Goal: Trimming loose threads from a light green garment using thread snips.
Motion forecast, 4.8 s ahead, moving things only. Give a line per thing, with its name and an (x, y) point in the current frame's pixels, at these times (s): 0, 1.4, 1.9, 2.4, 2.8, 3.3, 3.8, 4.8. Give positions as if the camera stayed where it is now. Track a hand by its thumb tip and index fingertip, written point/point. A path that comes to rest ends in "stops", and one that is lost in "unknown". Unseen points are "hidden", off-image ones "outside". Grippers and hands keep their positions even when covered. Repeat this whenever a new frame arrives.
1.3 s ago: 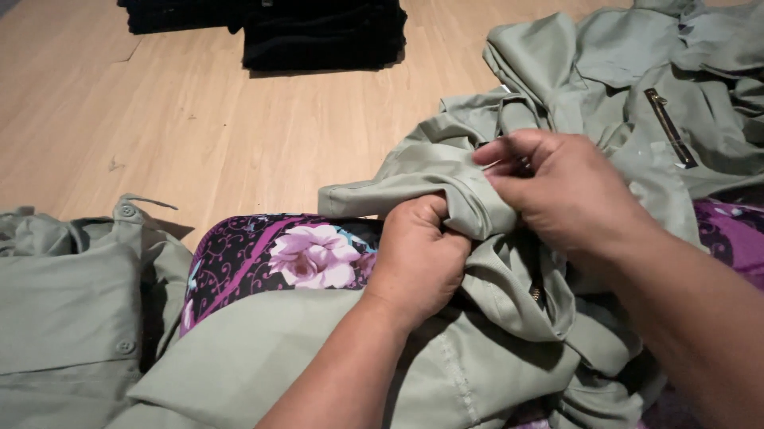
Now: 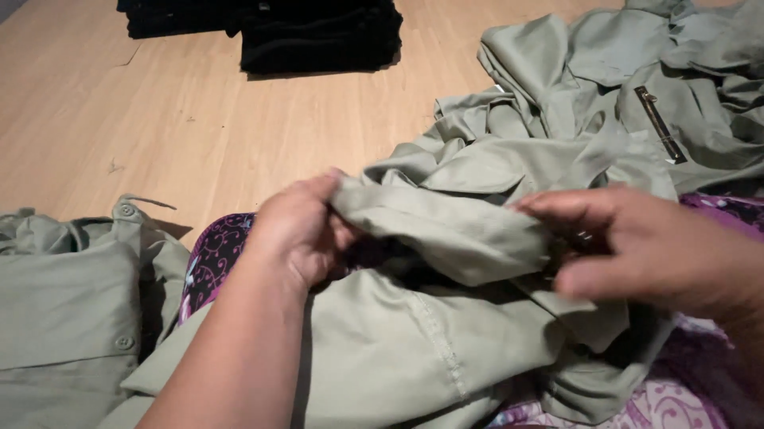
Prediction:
black thread snips: (575, 238) (527, 157) (507, 165) (504, 165) (505, 161) (507, 159) (504, 160) (466, 160)
left hand: (338, 170)/(344, 182) (464, 159)/(471, 161) (465, 159)/(465, 162) (460, 158)/(458, 160) (460, 153)/(463, 153) (457, 153)/(466, 152) (456, 154)/(462, 154) (401, 157)/(408, 159)
right hand: (563, 288)/(505, 215) (507, 174)/(509, 122) (494, 182)/(495, 139) (495, 172)/(493, 141) (496, 170)/(497, 137) (500, 166)/(501, 137) (501, 163)/(502, 132) (461, 173)/(459, 138)

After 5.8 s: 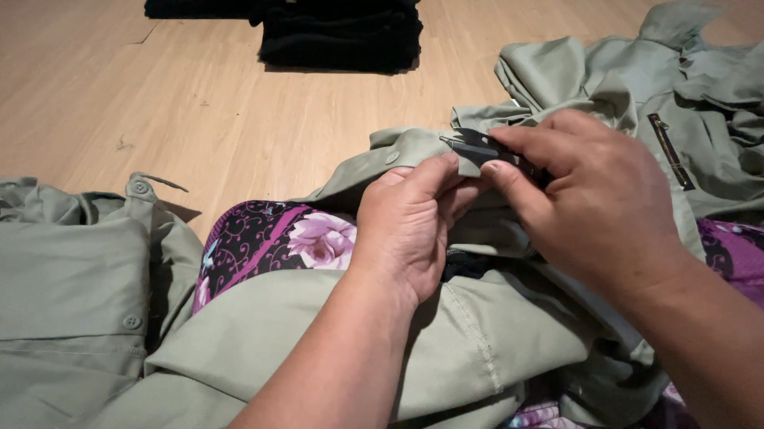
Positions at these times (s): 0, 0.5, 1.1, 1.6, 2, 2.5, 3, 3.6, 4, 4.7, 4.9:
black thread snips: (497, 154) (519, 146) (486, 159) (482, 156) (480, 152) (479, 154) (481, 158) (485, 157) (490, 159) (483, 155) (483, 156)
left hand: (458, 155)/(460, 162) (458, 156)/(457, 160) (450, 163)/(450, 173) (450, 162)/(455, 169) (450, 158)/(450, 169) (447, 160)/(445, 173) (449, 164)/(450, 171) (451, 161)/(448, 172) (453, 164)/(465, 168) (452, 162)/(450, 175) (454, 162)/(452, 177)
right hand: (490, 164)/(495, 130) (507, 154)/(505, 133) (477, 172)/(482, 134) (476, 166)/(479, 132) (477, 161)/(478, 136) (475, 162)/(477, 138) (479, 167)/(479, 141) (484, 168)/(486, 142) (484, 172)/(493, 137) (478, 163)/(482, 138) (479, 163)/(483, 140)

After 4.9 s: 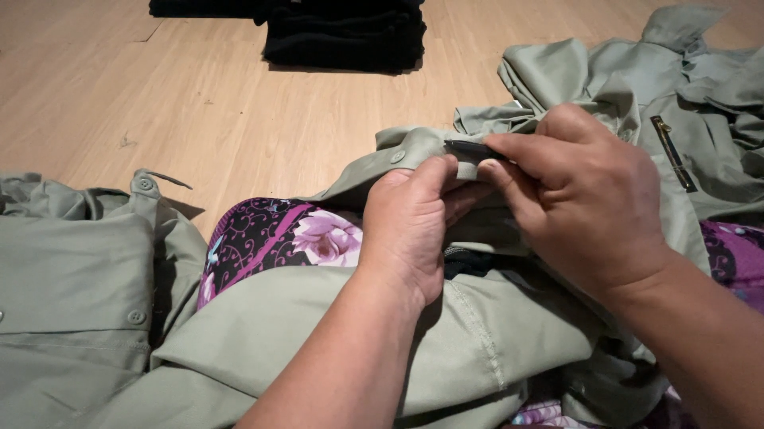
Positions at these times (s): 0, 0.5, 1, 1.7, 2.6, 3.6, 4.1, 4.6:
black thread snips: (487, 155) (516, 183) (506, 187) (504, 178) (511, 177) stops
left hand: (458, 161)/(457, 176) (431, 142)/(450, 161) (430, 134)/(437, 148) (433, 133)/(444, 145) (437, 134)/(444, 145) (441, 130)/(451, 137) stops
right hand: (483, 162)/(488, 140) (507, 132)/(490, 189) (491, 156)/(477, 204) (490, 149)/(477, 197) (504, 150)/(483, 201) (500, 146)/(484, 191) (496, 150)/(484, 189) (502, 145)/(492, 193)

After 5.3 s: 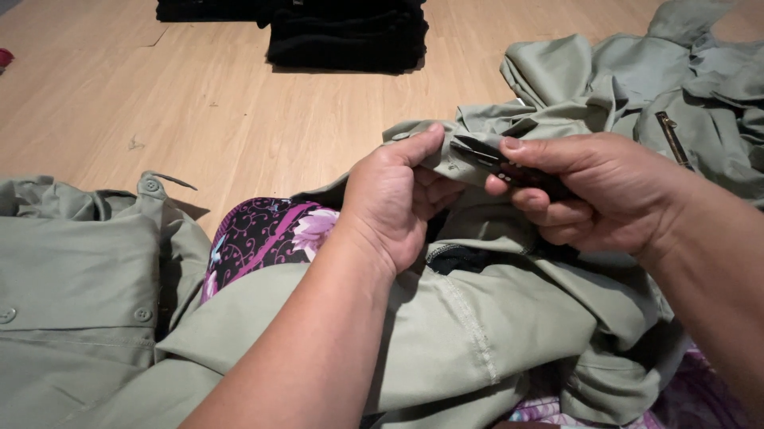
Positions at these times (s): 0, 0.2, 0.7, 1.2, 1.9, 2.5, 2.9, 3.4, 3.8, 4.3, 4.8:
light green button-up shirt: (472, 281) (471, 282) (472, 280) (472, 282) (464, 278) (465, 273) (467, 273) (473, 270) (490, 279) (503, 308) (504, 290)
black thread snips: (511, 168) (509, 169) (541, 197) (518, 185) (541, 191) (602, 192) (599, 190) (633, 203) (612, 172) (589, 143) (617, 150)
left hand: (442, 128)/(446, 133) (443, 128)/(450, 134) (429, 117)/(445, 131) (446, 156)/(418, 173) (362, 170)/(369, 165) (392, 183)/(367, 180) (395, 174)/(357, 172) (342, 144)/(348, 179) (486, 195)/(462, 214) (559, 218)/(522, 217) (560, 170)/(546, 165)
right hand: (504, 144)/(494, 189) (500, 146)/(488, 189) (490, 170)/(492, 201) (510, 184)/(523, 186) (555, 210)/(556, 190) (606, 211)/(604, 193) (595, 207)/(587, 176) (630, 219)/(629, 201) (582, 191)/(563, 176) (540, 167)/(552, 180) (560, 152)/(569, 170)

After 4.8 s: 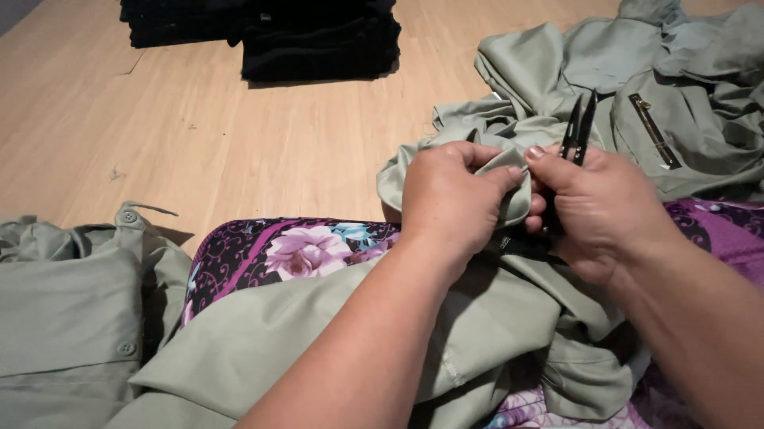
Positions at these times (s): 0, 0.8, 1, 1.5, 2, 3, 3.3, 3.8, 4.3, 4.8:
light green button-up shirt: (477, 292) (471, 290) (471, 291) (472, 290) (471, 290) (459, 260) (452, 256) (456, 178) (422, 256) (426, 252)
black thread snips: (574, 143) (546, 189) (545, 193) (536, 186) (535, 183) (668, 175) (710, 172) (597, 139) (521, 230) (555, 94)
left hand: (518, 169)/(506, 163) (498, 156)/(487, 150) (496, 161)/(487, 153) (504, 167)/(493, 158) (506, 165)/(492, 159) (401, 202)/(408, 216) (384, 208)/(370, 216) (563, 233)/(501, 237) (342, 121)/(353, 151) (372, 144)/(386, 113)
right hand: (520, 149)/(530, 167) (547, 173)/(519, 220) (543, 176)/(535, 234) (538, 180)/(536, 236) (535, 177)/(531, 230) (661, 157)/(699, 152) (638, 197)/(661, 188) (543, 159)/(555, 173) (502, 291)/(482, 207) (524, 137)/(515, 127)

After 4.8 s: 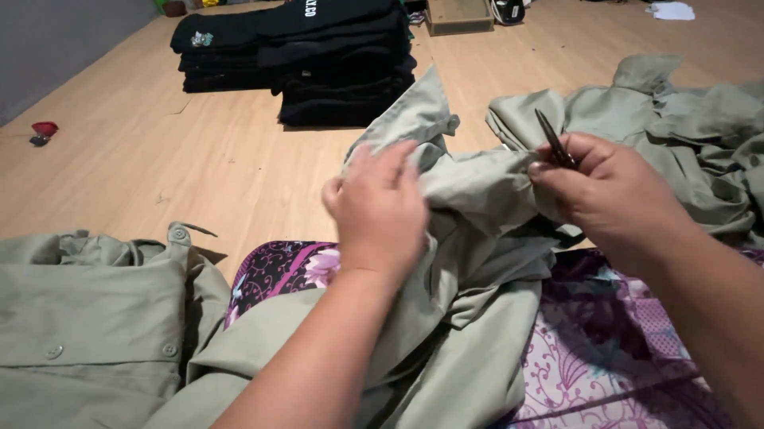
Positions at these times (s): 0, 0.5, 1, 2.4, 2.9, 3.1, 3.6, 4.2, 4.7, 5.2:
light green button-up shirt: (448, 268) (443, 278) (437, 275) (447, 266) (481, 312) (461, 315) (473, 310) (491, 306) (504, 308) (482, 310)
black thread snips: (556, 143) (536, 166) (556, 143) (534, 152) (532, 230) (497, 274) (550, 223) (541, 175) (525, 170) hidden
left hand: (407, 175)/(419, 151) (453, 166)/(455, 173) (401, 146)/(399, 173) (575, 377)/(545, 375) (465, 171)/(490, 220) (460, 174)/(452, 194) (449, 157)/(472, 166) (483, 188)/(449, 184) (489, 192)/(487, 207) (468, 192)/(470, 198)
right hand: (532, 176)/(525, 167) (507, 207)/(507, 182) (527, 157)/(526, 170) (498, 162)/(514, 188) (516, 231)/(500, 209) (491, 258)/(490, 262) (549, 224)/(546, 217) (510, 197)/(511, 201) (516, 198)/(522, 214) (510, 171)/(510, 193)

